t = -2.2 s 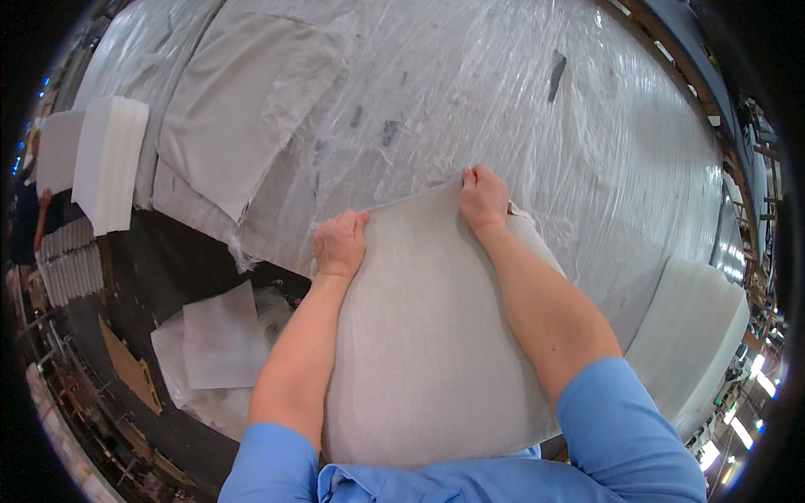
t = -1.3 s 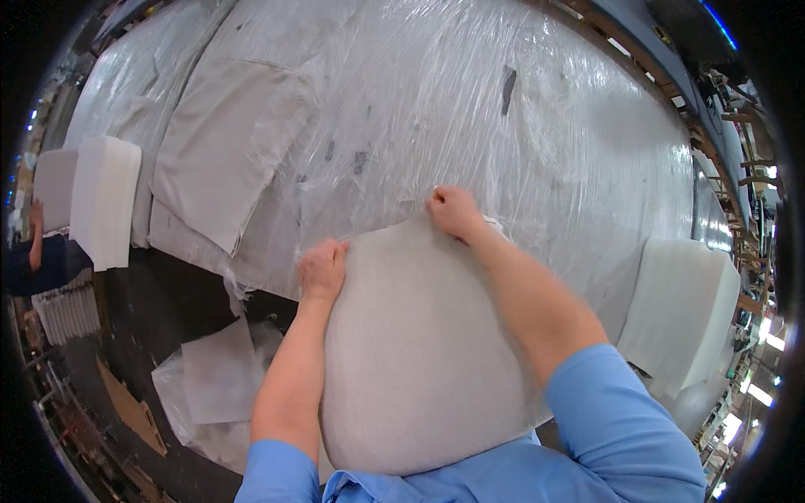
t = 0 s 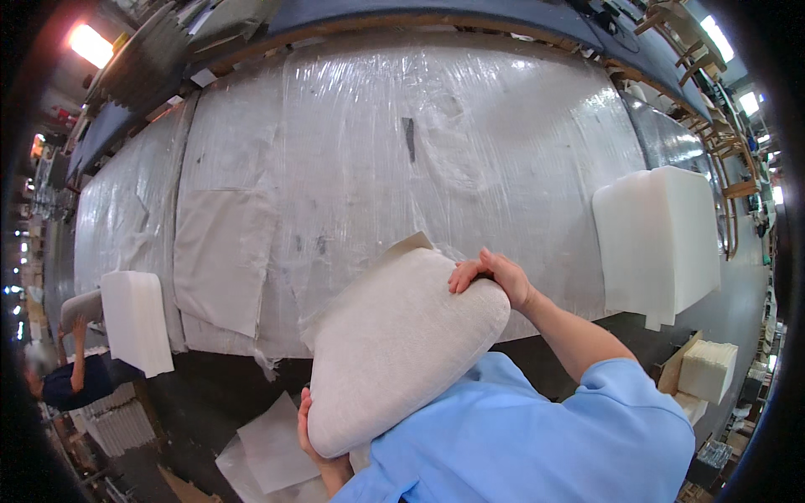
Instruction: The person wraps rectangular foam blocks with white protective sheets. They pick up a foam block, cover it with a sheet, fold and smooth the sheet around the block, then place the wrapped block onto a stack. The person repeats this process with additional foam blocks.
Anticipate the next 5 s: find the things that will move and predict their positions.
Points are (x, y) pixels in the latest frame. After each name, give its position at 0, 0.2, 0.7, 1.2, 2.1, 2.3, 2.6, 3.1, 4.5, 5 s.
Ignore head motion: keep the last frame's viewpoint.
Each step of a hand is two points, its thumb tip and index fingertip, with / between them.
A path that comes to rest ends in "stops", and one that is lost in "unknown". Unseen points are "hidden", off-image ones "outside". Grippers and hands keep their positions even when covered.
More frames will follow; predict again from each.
light gray fabric-covered foam cushion: (400, 346) (398, 340) (410, 345) (362, 357) (346, 323) (345, 320) (323, 338) (318, 351) (324, 334) (323, 351)
left hand: (300, 418)/(311, 399) (296, 404)/(308, 387) (318, 355)/(324, 343) (276, 407)/(294, 384) (273, 388)/(271, 360) (282, 385)/(266, 360) (282, 370)/(270, 353) (275, 366)/(266, 359) (262, 368)/(260, 347) (277, 373)/(275, 352)
right hand: (481, 248)/(461, 290) (449, 237)/(438, 279) (412, 240)/(415, 263) (513, 243)/(478, 255) (438, 189)/(434, 211) (431, 183)/(432, 205) (337, 295)/(330, 264) (282, 375)/(263, 357) (262, 377)/(259, 367) (271, 379)/(272, 365)

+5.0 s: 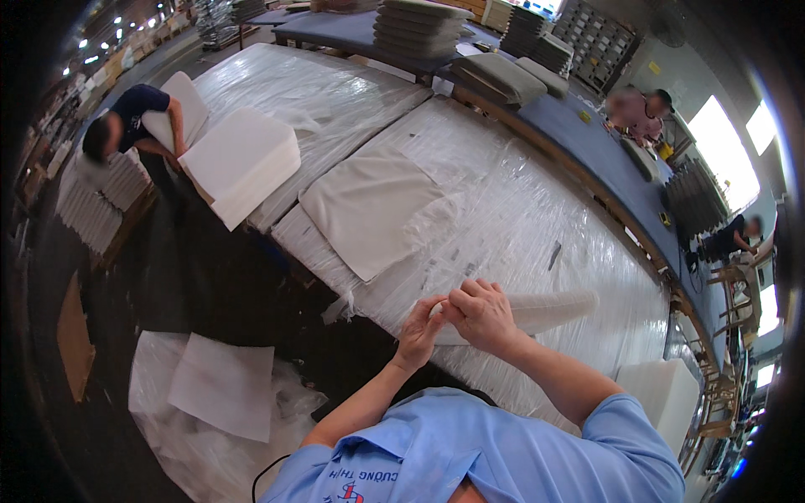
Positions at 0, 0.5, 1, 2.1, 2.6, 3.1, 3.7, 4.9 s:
light gray fabric-covered foam cushion: (518, 317) (525, 318) (543, 315) (525, 324) (582, 326) (573, 322) (600, 316) (620, 302)
left hand: (441, 314)/(446, 300) (461, 321)/(462, 303) (463, 297)/(457, 289) (522, 334)/(517, 305) (577, 339)/(578, 309) (573, 332)/(586, 315) (610, 283)/(595, 286) (638, 312)/(626, 315)
right hand: (446, 312)/(455, 304) (465, 336)/(470, 303) (459, 318)/(471, 294) (555, 316)/(538, 316) (602, 327)/(580, 311) (580, 329)/(557, 313) (610, 329)/(594, 313) (611, 330)/(612, 317)

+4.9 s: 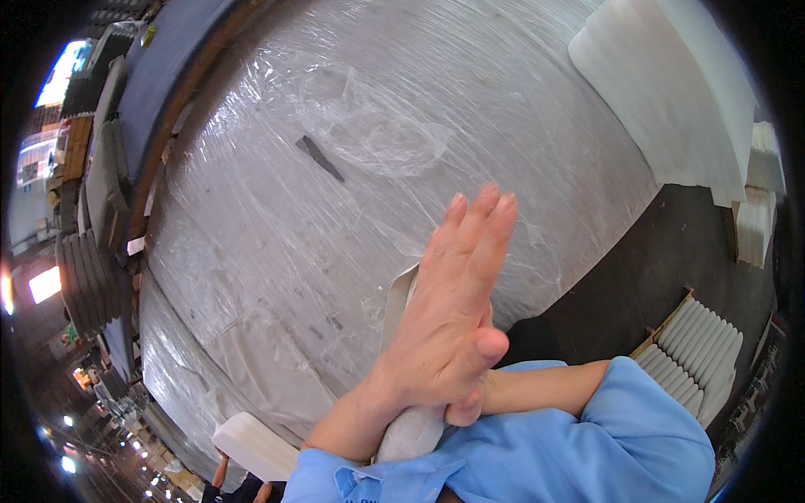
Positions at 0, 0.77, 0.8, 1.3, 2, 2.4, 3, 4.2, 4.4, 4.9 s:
light gray fabric-covered foam cushion: (413, 425) (421, 393) (420, 385) (407, 378) (424, 385) (409, 422) (437, 423) outside (381, 497) (379, 463)
left hand: (494, 346)/(488, 196) (416, 292)/(417, 185) (391, 284)/(401, 185) (384, 273)/(402, 255) (397, 300)/(407, 288) (357, 461)/(383, 442) (379, 463)/(386, 448) outside/(361, 486) (372, 499)/(363, 475) (378, 448)/(367, 423)
right hand: (482, 400)/(468, 275) (464, 371)/(439, 272) (455, 367)/(431, 271) (433, 294)/(411, 305) (433, 270)/(419, 282) (432, 344)/(420, 347) (481, 335)/(471, 323) outside/(360, 485) outside/(358, 477) outside/(401, 500)

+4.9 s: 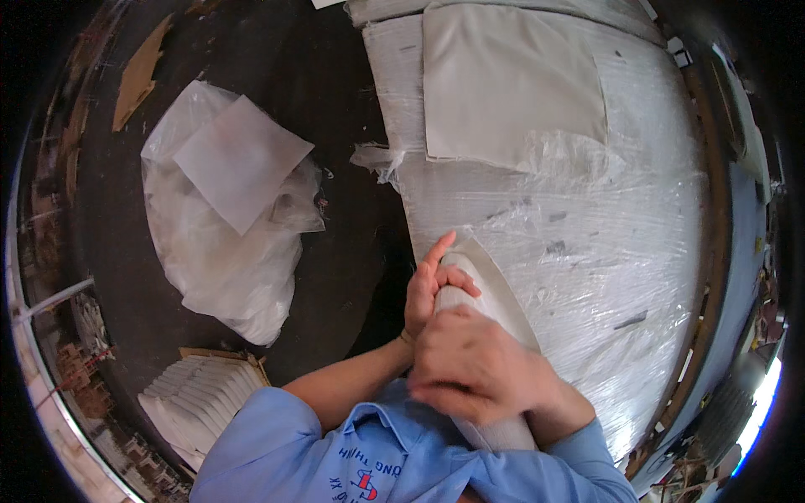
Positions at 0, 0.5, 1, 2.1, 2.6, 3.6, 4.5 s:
light gray fabric-covered foam cushion: (493, 352) (480, 369) (482, 337) (468, 360) (581, 477) (554, 413) (579, 388)
left hand: (431, 262)/(450, 234) (463, 271)/(453, 233) (423, 253)/(431, 230) (446, 275)/(488, 296) (607, 480)/(653, 410) (647, 369)/(663, 297) (693, 309)/(683, 307)
right hand: (425, 403)/(420, 388) (422, 341)/(420, 334) (441, 261)/(448, 270) (498, 334)/(481, 312) (621, 495)/(657, 437) (552, 449)/(596, 408) (555, 441)/(597, 405)

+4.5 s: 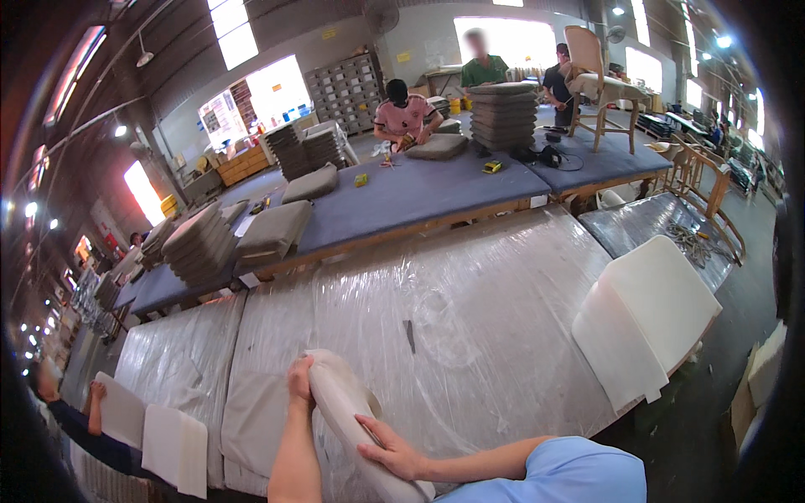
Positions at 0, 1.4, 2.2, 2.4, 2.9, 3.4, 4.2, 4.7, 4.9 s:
light gray fabric-covered foam cushion: (358, 428) (356, 437) (356, 437) (357, 437) (358, 436) (358, 436) (361, 417) (373, 420) (372, 419)
left hand: (312, 354)/(321, 355) (318, 361)/(324, 353) (315, 357)/(330, 365) (313, 359)/(330, 365) (313, 353)/(328, 363) (334, 360)/(339, 356) (324, 348)/(332, 344) (337, 338)/(355, 347) (333, 335)/(350, 345)
right hand: (363, 447)/(360, 416) (338, 353)/(336, 344) (344, 349)/(343, 355) (338, 340)/(339, 351) (324, 334)/(330, 348) (319, 338)/(340, 347) (333, 326)/(347, 342) stops

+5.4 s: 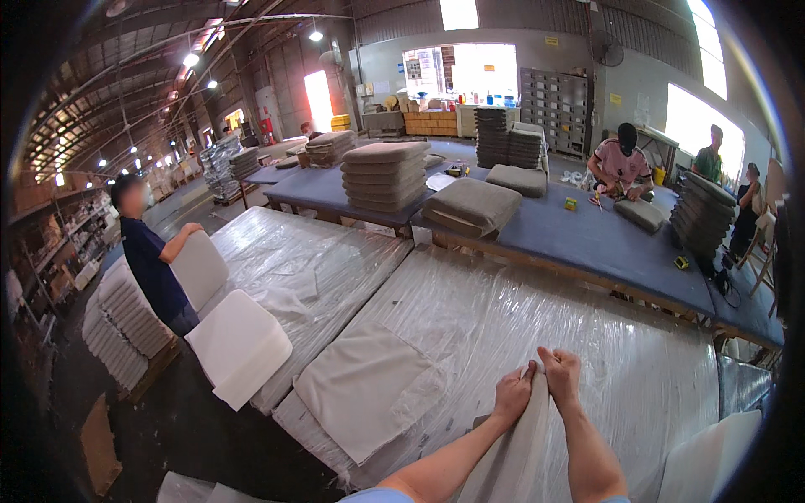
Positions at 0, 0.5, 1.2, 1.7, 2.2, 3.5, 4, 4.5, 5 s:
light gray fabric-covered foam cushion: (516, 463) (504, 445) (493, 436) (484, 450) (516, 494) outside outside outside outside
left hand: (533, 360)/(531, 375) (523, 350)/(530, 366) (479, 346)/(485, 349) (418, 366)/(435, 372) (428, 448)/(441, 459) (481, 487)/(483, 469) (500, 465)/(499, 466) (503, 465)/(504, 464) (483, 472)/(477, 465)
right hand: (544, 348)/(552, 371) (528, 339)/(534, 353) (538, 461)/(537, 466) (560, 472)/(544, 474) (629, 483)/(599, 484) (547, 491)/(551, 488) (538, 482)/(541, 481) (541, 470)/(541, 475) (535, 476)/(537, 478)

